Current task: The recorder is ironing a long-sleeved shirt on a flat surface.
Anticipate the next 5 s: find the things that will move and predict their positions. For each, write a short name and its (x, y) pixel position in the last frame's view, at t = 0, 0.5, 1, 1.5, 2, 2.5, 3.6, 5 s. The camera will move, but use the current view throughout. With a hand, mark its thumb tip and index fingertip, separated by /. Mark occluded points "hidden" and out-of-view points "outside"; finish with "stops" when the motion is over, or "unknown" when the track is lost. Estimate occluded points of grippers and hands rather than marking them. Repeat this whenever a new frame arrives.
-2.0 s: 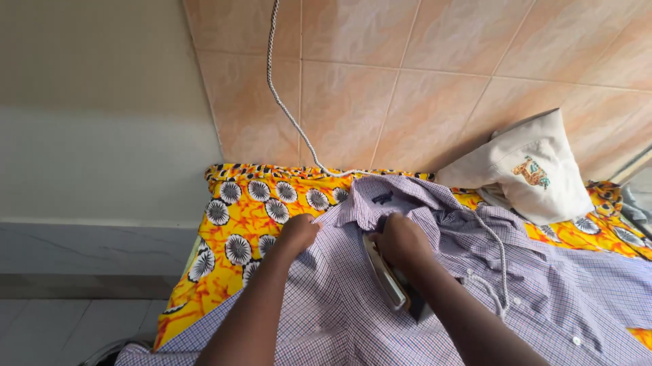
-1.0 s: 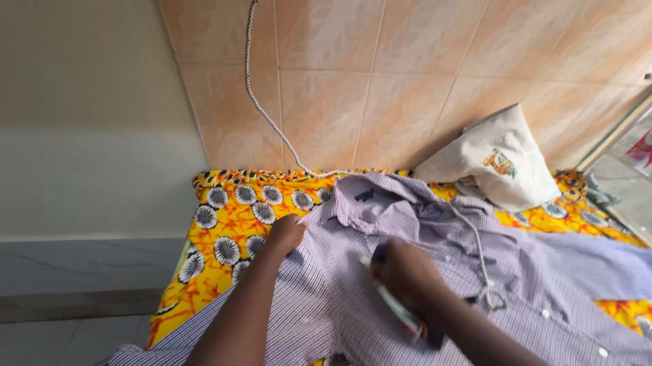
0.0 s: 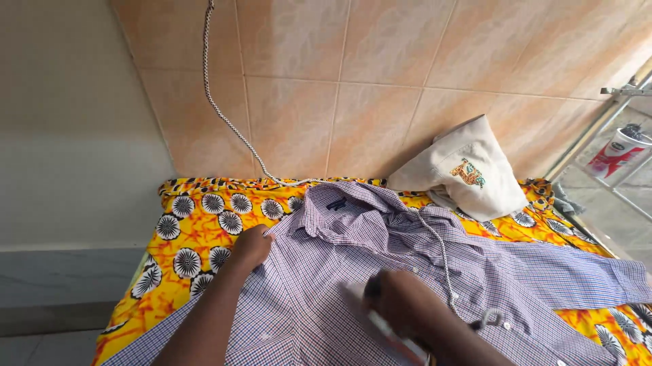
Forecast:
purple checked long-sleeved shirt: (392, 315) (394, 303) (375, 272) (330, 308) (323, 325) (320, 324) (248, 293) outside
black and silver corded iron: (392, 320) (352, 337) (396, 317) (464, 201) (411, 227) (422, 229) stops
left hand: (272, 236)/(263, 230) (265, 237)/(257, 232) (222, 232)/(216, 230) (105, 270)/(103, 267) (135, 315)/(121, 314) (178, 284)/(182, 283) (228, 230)/(226, 218) unknown
right hand: (368, 309)/(373, 308) (336, 325)/(343, 309) (376, 354)/(380, 337) (442, 203)/(443, 191) (398, 220)/(396, 199) (343, 240)/(339, 222) (245, 249)/(256, 227) outside

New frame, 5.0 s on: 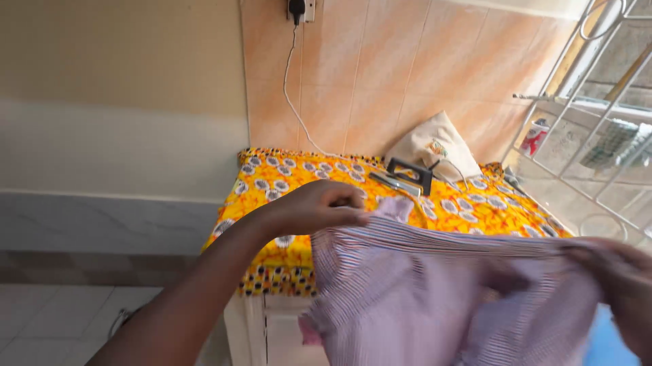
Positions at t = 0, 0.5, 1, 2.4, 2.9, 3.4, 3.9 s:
purple checked long-sleeved shirt: (448, 300) outside (306, 355) (325, 235) (319, 224) (327, 235) (325, 233)
left hand: (366, 223)/(357, 222) outside unknown
right hand: (586, 263)/(572, 258) (450, 348)/(443, 338) outside (390, 206)/(386, 198) (366, 215)/(365, 200) (396, 173)/(402, 158) (377, 170)/(381, 169)

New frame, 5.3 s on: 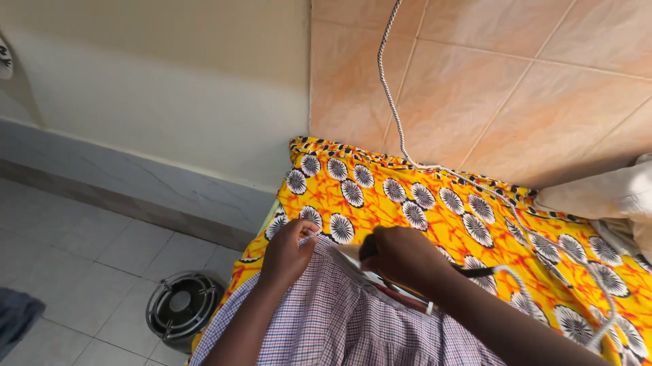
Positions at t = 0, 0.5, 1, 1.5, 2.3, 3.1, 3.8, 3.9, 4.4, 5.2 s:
purple checked long-sleeved shirt: (341, 325) (383, 336) (396, 342) (397, 344) (396, 350) (387, 344) (363, 329) (364, 336) (376, 344) (385, 356)
black and silver corded iron: (392, 274) (471, 234) (520, 250) (520, 250) (520, 250) (505, 249) (421, 292) (413, 294) (411, 311) (387, 310)
left hand: (316, 240)/(312, 229) (315, 242)/(315, 228) (340, 284)/(351, 269) (336, 278)/(341, 271) (411, 346)/(405, 296) (323, 255)/(319, 241) (325, 246)/(318, 238) stops
right hand: (365, 272)/(379, 255) (449, 229)/(453, 209) (495, 330)/(491, 310) (499, 332)/(489, 314) (478, 333)/(477, 295) (500, 248)/(520, 217) (403, 283)/(416, 273) (396, 286)/(408, 272) (386, 311)/(403, 292) (358, 304)/(382, 295)

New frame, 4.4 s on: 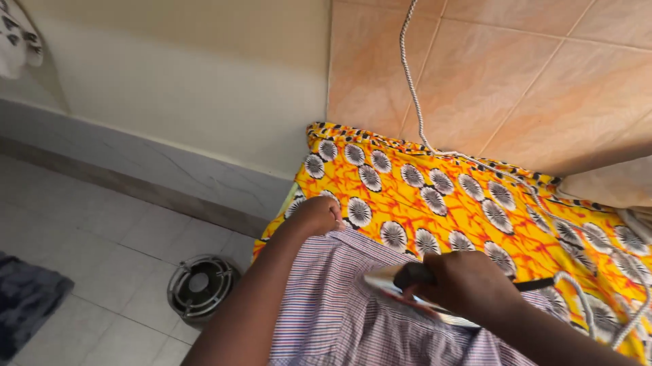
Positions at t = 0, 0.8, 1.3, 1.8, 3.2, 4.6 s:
purple checked long-sleeved shirt: (387, 325) (397, 338) (395, 335) (397, 343) (410, 341) outside
black and silver corded iron: (426, 293) (401, 290) (404, 300) (413, 316) (536, 239) (623, 273)
left hand: (342, 230)/(333, 221) (342, 231)/(334, 224) (343, 230)/(335, 222) (339, 230)/(332, 224) (337, 233)/(330, 225) (375, 291)/(373, 251)
right hand: (400, 292)/(417, 274) (371, 285)/(396, 277) (378, 292)/(400, 279) (384, 300)/(400, 295) (508, 226)/(540, 226) outside

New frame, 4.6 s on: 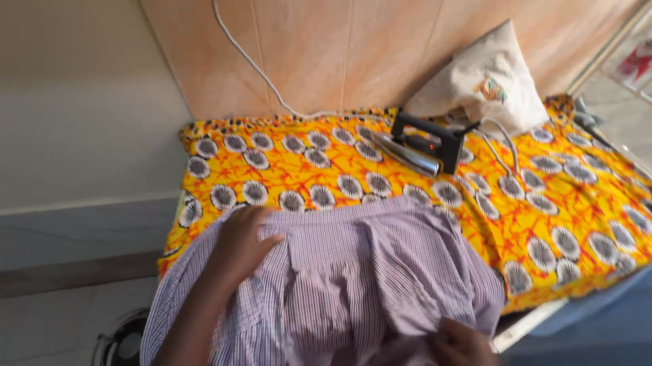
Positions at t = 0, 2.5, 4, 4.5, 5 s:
purple checked long-sleeved shirt: (331, 290) (339, 214) (301, 197) (298, 188) (300, 183)
left hand: (280, 240)/(267, 211) (52, 75)/(13, 25) (250, 147)/(249, 128) (248, 119)/(249, 108) (307, 209)/(275, 180)
right hand: (432, 335)/(436, 322) (465, 96)/(508, 70) (328, 150)/(326, 132) (336, 119)/(334, 110) (320, 195)/(315, 161)

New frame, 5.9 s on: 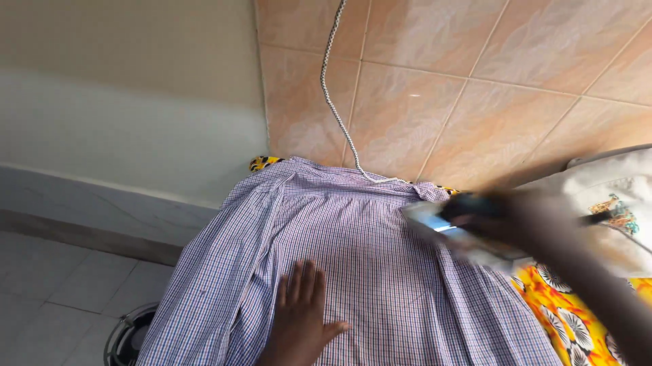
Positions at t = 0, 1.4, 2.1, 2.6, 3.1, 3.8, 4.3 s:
black and silver corded iron: (471, 230) (370, 288) (342, 324) (354, 351) (377, 353) (322, 310) outside
left hand: (352, 325)/(323, 267) (324, 304)/(282, 259) (268, 296)/(246, 262) (259, 300)/(249, 297) (245, 311)/(237, 302) (251, 305)/(240, 292) (281, 286)/(270, 267)
right hand: (462, 231)/(483, 218) (351, 282)/(381, 276) (326, 309)/(345, 297) (348, 341)/(372, 332) (377, 311)/(406, 318) (308, 296)/(336, 295) (366, 228)/(394, 240)

